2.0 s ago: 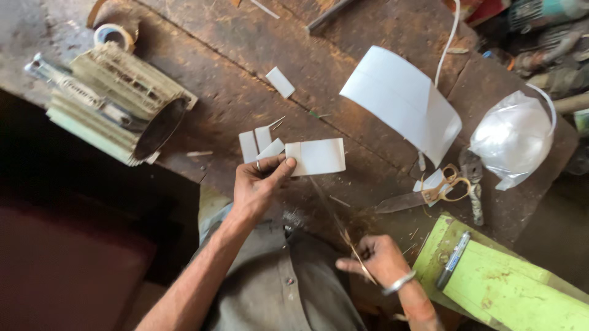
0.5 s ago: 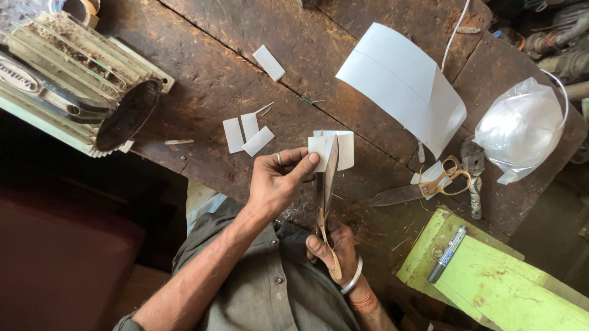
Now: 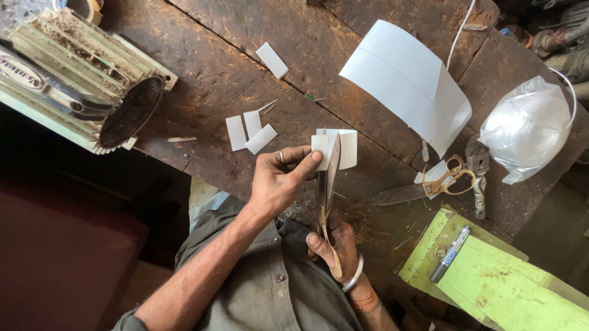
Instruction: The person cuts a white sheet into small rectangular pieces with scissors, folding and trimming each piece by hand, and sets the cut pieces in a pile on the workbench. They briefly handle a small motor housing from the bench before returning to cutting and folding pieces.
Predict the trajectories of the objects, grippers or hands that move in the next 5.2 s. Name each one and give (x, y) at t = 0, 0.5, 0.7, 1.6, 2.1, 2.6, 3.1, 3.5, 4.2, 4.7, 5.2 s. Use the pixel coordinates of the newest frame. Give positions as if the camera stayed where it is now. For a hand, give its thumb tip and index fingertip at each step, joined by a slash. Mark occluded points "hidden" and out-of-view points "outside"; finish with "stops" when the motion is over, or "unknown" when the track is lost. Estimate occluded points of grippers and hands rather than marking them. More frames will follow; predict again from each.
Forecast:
large brass-handled scissors: (325, 208) (325, 209) (325, 209) (325, 210) (324, 209) (324, 210) (324, 209) (322, 208) (322, 205) (314, 200) (338, 189)
long white sheet strip: (338, 149) (338, 150) (338, 150) (338, 150) (337, 150) (337, 151) (337, 150) (335, 149) (337, 153) (367, 137) (367, 137)
small white template rectangle: (319, 152) (321, 152) (320, 152) (320, 151) (319, 151) (319, 152) (319, 151) (317, 151) (317, 157) (297, 148) (264, 132)
left hand: (316, 157)/(318, 151) (317, 157)/(319, 151) (317, 157)/(318, 152) (316, 158)/(318, 152) (316, 157)/(318, 152) (316, 157)/(318, 152) (315, 157)/(319, 152) (313, 155)/(317, 150) (314, 161)/(316, 157) (295, 153)/(297, 150) (261, 142)/(259, 134)
right hand: (310, 237)/(312, 233) (309, 238)/(311, 231) (309, 237)/(311, 231) (311, 242)/(312, 238) (310, 240)/(311, 237) (309, 240)/(311, 236) (304, 237)/(310, 236) (300, 234)/(305, 231) (301, 230)/(305, 228) (300, 229)/(311, 233) (347, 218)/(353, 202)

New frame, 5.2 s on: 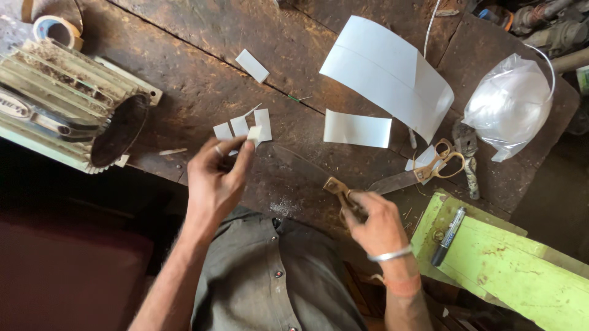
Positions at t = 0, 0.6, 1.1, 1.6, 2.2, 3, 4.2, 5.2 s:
long white sheet strip: (357, 130) (360, 126) (328, 174) (326, 172) (334, 180) (328, 189) (327, 185) (295, 156)
small white template rectangle: (254, 136) (250, 181) (281, 187) (282, 174) (301, 185) (296, 199) (290, 192) (264, 163)
left hand: (251, 146)/(249, 139) (248, 189)/(251, 185) (278, 192)/(284, 184) (277, 183)/(271, 162) (291, 201)/(293, 191) (284, 221)/(296, 207) (287, 207)/(293, 196) (264, 165)/(266, 164)
right hand: (345, 212)/(350, 196) (313, 131)/(337, 113) (370, 146)/(365, 141) (373, 178)/(351, 158) (310, 198)/(310, 179) (304, 212)/(305, 197) (300, 202)/(299, 196) (348, 203)/(353, 191)

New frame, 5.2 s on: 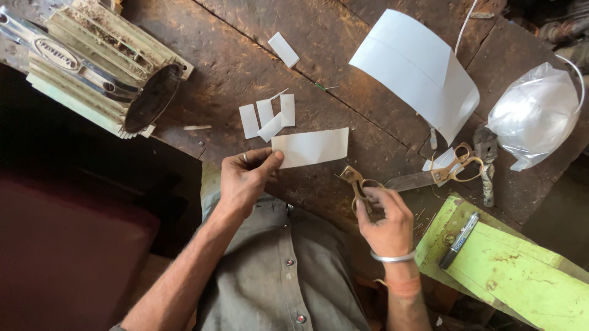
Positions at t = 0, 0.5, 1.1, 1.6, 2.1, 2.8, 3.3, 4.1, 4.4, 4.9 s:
large brass-handled scissors: (348, 174) (353, 186) (341, 221) (338, 207) (335, 207) (334, 206) (332, 204) (329, 197) (328, 196) (328, 191)
long white sheet strip: (311, 148) (318, 139) (350, 143) (359, 146) (358, 147) (358, 146) (355, 143) (346, 140) (347, 142) (366, 139)
small white template rectangle: (280, 152) (291, 143) (326, 145) (332, 148) (330, 149) (331, 147) (328, 145) (323, 142) (323, 144) (321, 150)
left hand: (280, 154)/(281, 153) (291, 146)/(291, 142) (324, 152)/(326, 145) (329, 156)/(330, 150) (327, 157)/(329, 151) (329, 154)/(330, 148) (325, 152)/(328, 144) (321, 148)/(324, 143) (322, 149)/(325, 145) (319, 153)/(322, 150)
right hand: (359, 199)/(365, 188) (363, 219)/(369, 202) (330, 257)/(339, 250) (325, 240)/(328, 236) (320, 239)/(324, 236) (318, 237)/(324, 239) (314, 233)/(320, 237) (309, 229)/(316, 231) (309, 224)/(318, 231) (308, 217)/(311, 222)

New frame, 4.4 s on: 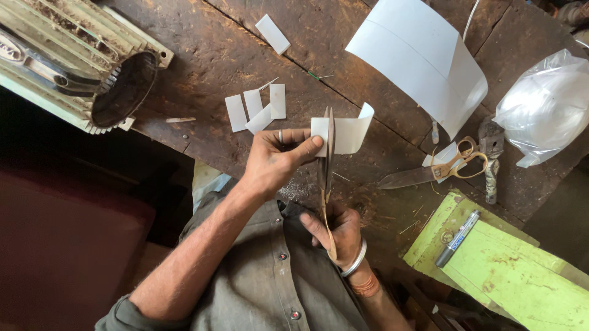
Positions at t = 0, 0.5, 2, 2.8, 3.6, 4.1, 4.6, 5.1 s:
large brass-handled scissors: (325, 188) (324, 184) (332, 190) hidden hidden hidden hidden (333, 176)
long white sheet strip: (345, 133) (365, 130) (338, 160) (364, 172) (363, 173) (364, 177) (350, 174) (318, 150)
small white template rectangle: (319, 135) (317, 141) (317, 156) (327, 169) (330, 174) (327, 175) (312, 171) (294, 150)
left hand: (317, 141)/(322, 136) (315, 145)/(319, 141) (309, 161)/(317, 151) (319, 175)/(325, 164) (309, 196)/(322, 181) (307, 195)/(322, 179) (304, 175)/(312, 167) (291, 150)/(295, 146)
right hand: (305, 217)/(313, 223) (303, 210)/(307, 215) (340, 181)/(353, 141) (346, 187)/(346, 167) (339, 186)/(341, 177) (334, 186)/(336, 179) (319, 184)/(322, 170) (338, 206)/(342, 191)

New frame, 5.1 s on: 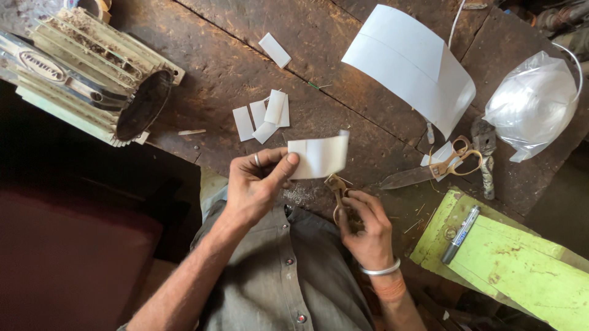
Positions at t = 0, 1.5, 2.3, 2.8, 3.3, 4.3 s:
large brass-handled scissors: (335, 182) (336, 216) (330, 221) (330, 221) (327, 214) (322, 184)
long white sheet strip: (319, 156) (362, 140) (351, 145) (349, 145) (344, 142) (332, 130)
small white template rectangle: (297, 158) (331, 146) (322, 151) (322, 151) (319, 147) (312, 138)
left hand: (294, 158)/(298, 154) (327, 151)/(328, 142) (316, 154)/(321, 146) (316, 154)/(320, 144) (315, 150)/(318, 145) (310, 138)/(314, 137)
right hand: (342, 210)/(344, 196) (320, 260)/(325, 239) (314, 263)/(321, 251) (311, 258)/(322, 254) (306, 251)/(322, 252) (303, 213)/(308, 220)

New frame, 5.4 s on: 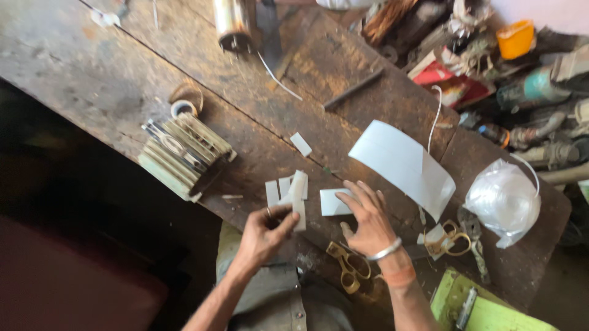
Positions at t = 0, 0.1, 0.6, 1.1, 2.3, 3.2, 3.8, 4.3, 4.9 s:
large brass-handled scissors: (336, 251) (336, 251) (336, 251) (336, 251) hidden hidden hidden hidden (347, 279)
long white sheet strip: (337, 202) (336, 202) (329, 227) (329, 224) (342, 247) (346, 246) (344, 249) (333, 241) (335, 209)
small white template rectangle: (299, 216) (300, 219) (315, 224) (315, 231) (319, 249) (325, 246) (317, 249) (307, 243) (309, 213)
left hand: (297, 216)/(297, 211) (299, 217)/(299, 214) (312, 224)/(316, 220) (311, 232)/(315, 225) (305, 249)/(315, 243) (311, 262)/(321, 248) (306, 266)/(316, 250) (304, 247)/(309, 244) (307, 216)/(311, 211)
right hand: (346, 226)/(341, 197) (343, 219)/(333, 187) (334, 246)/(331, 220) (338, 243)/(355, 214) (325, 258)/(323, 246) (329, 258)/(328, 253) (323, 261)/(322, 253) (326, 263)/(325, 255) (347, 305)/(357, 297)

